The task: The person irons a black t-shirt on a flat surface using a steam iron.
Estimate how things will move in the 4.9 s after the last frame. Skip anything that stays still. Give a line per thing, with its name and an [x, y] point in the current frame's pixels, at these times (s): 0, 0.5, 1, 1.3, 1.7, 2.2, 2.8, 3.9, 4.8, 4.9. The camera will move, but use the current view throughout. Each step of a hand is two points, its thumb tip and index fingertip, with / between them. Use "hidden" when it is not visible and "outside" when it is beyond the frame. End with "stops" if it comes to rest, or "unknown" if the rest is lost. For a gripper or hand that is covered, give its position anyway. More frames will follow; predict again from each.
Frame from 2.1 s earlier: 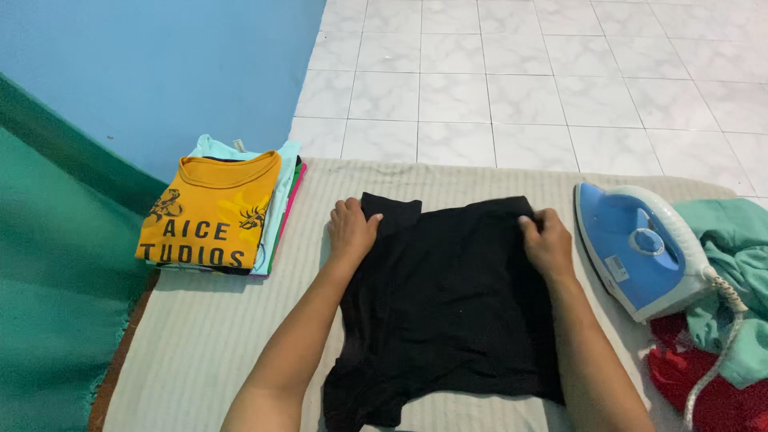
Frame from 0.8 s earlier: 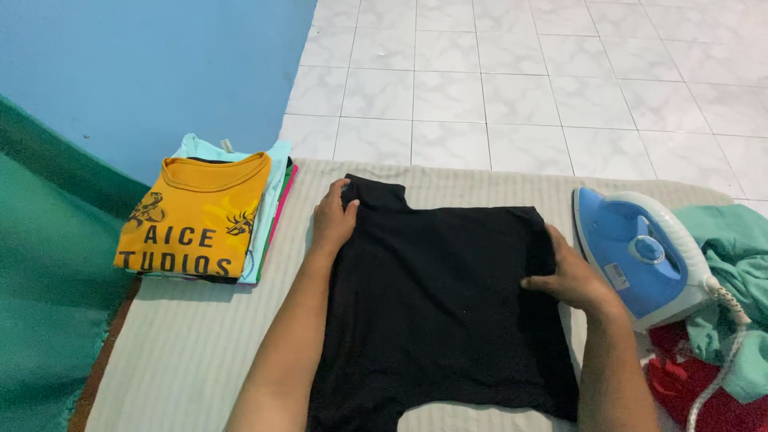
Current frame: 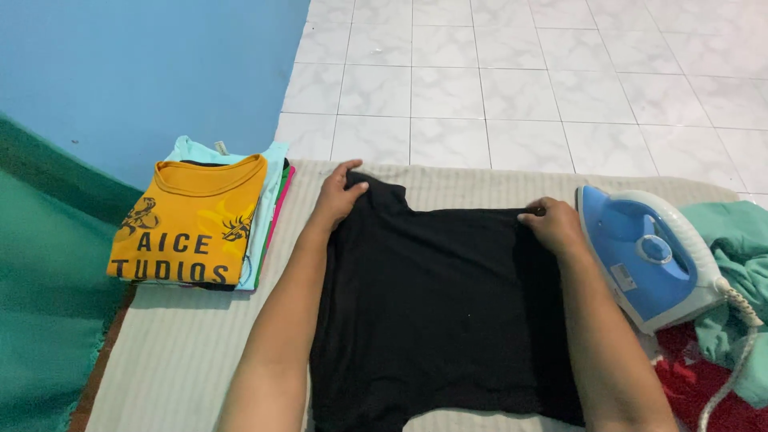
black t-shirt: [438, 310] [439, 289] [437, 292] [436, 291] [436, 302] [437, 292] [433, 297] [434, 289] [437, 278] [437, 278]
left hand: [368, 191]/[361, 167] [351, 184]/[331, 154] [356, 227]/[342, 221] [336, 226]/[319, 197] [429, 263]/[418, 226] [358, 191]/[349, 182] [426, 230]/[421, 200] [367, 178]/[356, 174] [403, 204]/[390, 177] [394, 202]/[380, 176]
right hand: [520, 219]/[536, 206] [538, 216]/[556, 196] [539, 272]/[552, 271] [553, 267]/[571, 248] [450, 268]/[454, 237] [518, 205]/[544, 182] [445, 258]/[452, 223] [515, 196]/[541, 173] [499, 223]/[518, 197] [504, 229]/[526, 203]

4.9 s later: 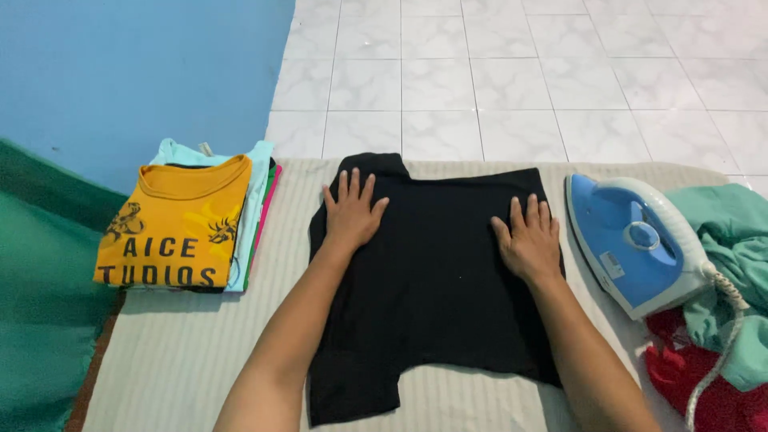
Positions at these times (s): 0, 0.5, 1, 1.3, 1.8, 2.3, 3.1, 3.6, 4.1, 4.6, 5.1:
blue and white steam iron: [635, 246] [635, 246] [635, 246] [635, 246] [635, 246] [630, 249] [508, 266] [470, 240] [429, 216] [403, 218] [414, 224]
left hand: [385, 201]/[369, 174] [408, 274]/[406, 237] [375, 427]/[395, 395] [399, 395]/[413, 363] [366, 261]/[345, 226] [338, 214]/[318, 200] [336, 204]/[325, 191] [337, 204]/[322, 187] [334, 207]/[319, 190] [330, 214]/[316, 189] [326, 213]/[314, 187]
right hand: [495, 224]/[516, 197] [534, 304]/[562, 300] [572, 325]/[595, 297] [553, 320]/[578, 284] [505, 270]/[527, 236] [629, 218]/[662, 213] [490, 252]/[509, 228] [454, 236]/[463, 203] [410, 203]/[427, 182] [385, 206]/[400, 185] [392, 213]/[408, 193]

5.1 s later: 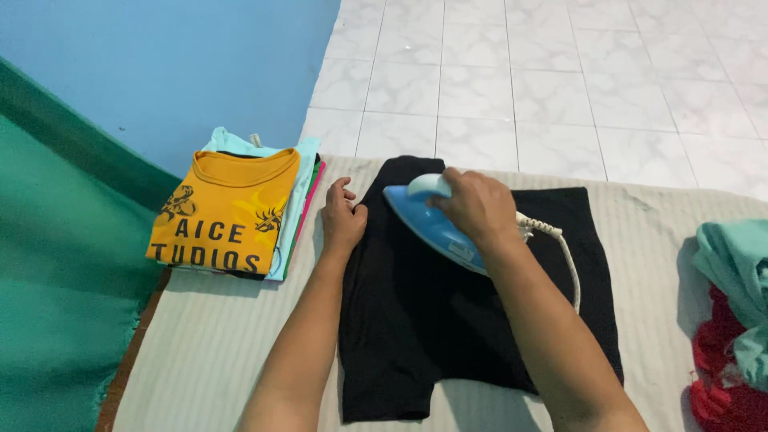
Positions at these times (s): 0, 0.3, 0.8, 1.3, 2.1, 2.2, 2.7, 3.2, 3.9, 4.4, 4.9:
blue and white steam iron: [449, 222] [475, 251] [558, 235] [443, 217] [620, 247] [640, 254] [635, 251] [610, 235] [583, 244] [555, 255] [445, 242]
left hand: [357, 206]/[348, 180] [357, 208]/[351, 184] [368, 206]/[358, 191] [359, 204]/[351, 187] [358, 208]/[353, 188] [358, 207]/[353, 189] [361, 205]/[355, 191] [357, 203]/[353, 190] [358, 204]/[354, 191] [370, 225]/[356, 188] [353, 223]/[356, 196]
right hand: [427, 210]/[443, 192] [462, 246]/[462, 221] [542, 221]/[566, 193] [423, 205]/[441, 182] [603, 220]/[637, 216] [631, 227]/[673, 217] [636, 222]/[673, 201] [596, 204]/[633, 198] [566, 229]/[586, 199] [544, 251]/[549, 221] [425, 233]/[439, 206]

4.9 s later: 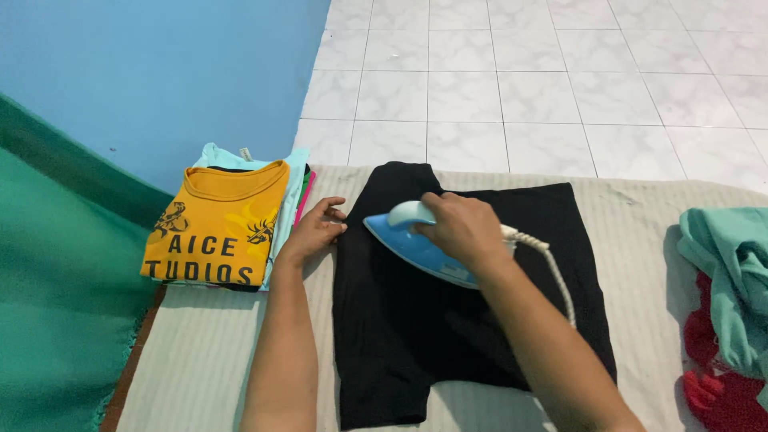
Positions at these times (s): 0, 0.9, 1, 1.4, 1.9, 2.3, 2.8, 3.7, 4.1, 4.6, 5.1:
blue and white steam iron: [432, 242] [600, 248] [590, 251] [561, 242] [518, 262] [481, 301] [447, 306] [553, 301] [516, 327] [462, 337] [420, 336]
left hand: [344, 229]/[346, 203] [461, 260]/[461, 224] [469, 270]/[467, 234] [488, 357]/[503, 307] [462, 388]/[461, 376] [404, 359]/[398, 341] [341, 327]/[320, 326] [406, 426]/[412, 377] outside/[399, 403] [355, 426]/[343, 405] [334, 346]/[319, 348]
right hand: [412, 234]/[425, 208] [587, 224]/[623, 214] [581, 232]/[608, 209] [547, 232]/[563, 200] [509, 260]/[512, 229] [469, 303]/[470, 269] [429, 312]/[427, 278] [542, 297]/[551, 263] [516, 335]/[510, 296] [449, 350]/[446, 310] [407, 345]/[408, 315]

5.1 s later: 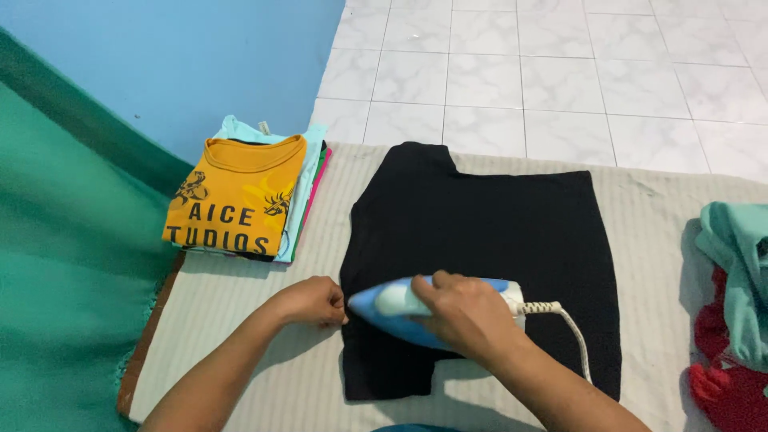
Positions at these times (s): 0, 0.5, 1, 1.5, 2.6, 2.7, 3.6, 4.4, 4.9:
black t-shirt: [469, 266] [469, 266] [469, 266] [469, 266] [469, 266] [469, 266] [469, 266] [473, 271] [516, 194]
blue and white steam iron: [430, 312] [515, 315] [611, 322] [615, 238] [575, 341] [583, 322] [694, 256] stops
left hand: [345, 321]/[331, 321] [414, 281]/[410, 249] [476, 296]/[477, 254] [521, 357]/[537, 311] [432, 217]/[420, 188] [433, 216]/[421, 187] [406, 199]/[383, 175] [395, 147]/[387, 140] [318, 186]/[325, 170]
right hand: [417, 320]/[419, 291] [506, 308]/[516, 279] [609, 313]/[629, 284] [603, 208]/[645, 207] [586, 350]/[578, 307] [577, 319]/[582, 290] [628, 223]/[671, 201] [582, 167]/[595, 164] [738, 240]/[739, 201]

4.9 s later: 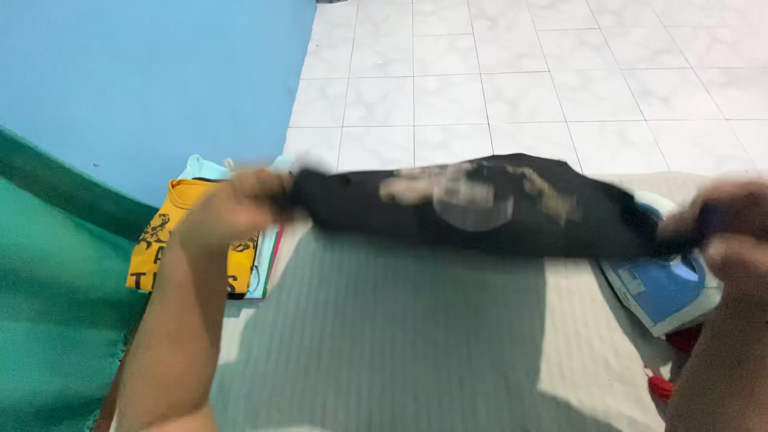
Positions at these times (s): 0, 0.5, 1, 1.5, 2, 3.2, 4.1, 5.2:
black t-shirt: [486, 210] [459, 323] [456, 319] stops
blue and white steam iron: [660, 270] [660, 270] [660, 270] [660, 270] [660, 270] [550, 259] [406, 242] [415, 260]
left hand: [290, 216]/[296, 200] [358, 247]/[351, 236] [388, 203]/[379, 194] [438, 233]/[433, 200] [435, 265]/[427, 229] [355, 221]/[342, 220] [327, 206]/[321, 201] [320, 202]/[315, 199]
right hand: [699, 241]/[696, 204] [570, 273]/[581, 264] [544, 234]/[552, 226] [470, 255]/[478, 226] [462, 285]/[473, 244] [537, 245]/[560, 217] [385, 234]/[397, 211] [401, 264]/[406, 236]

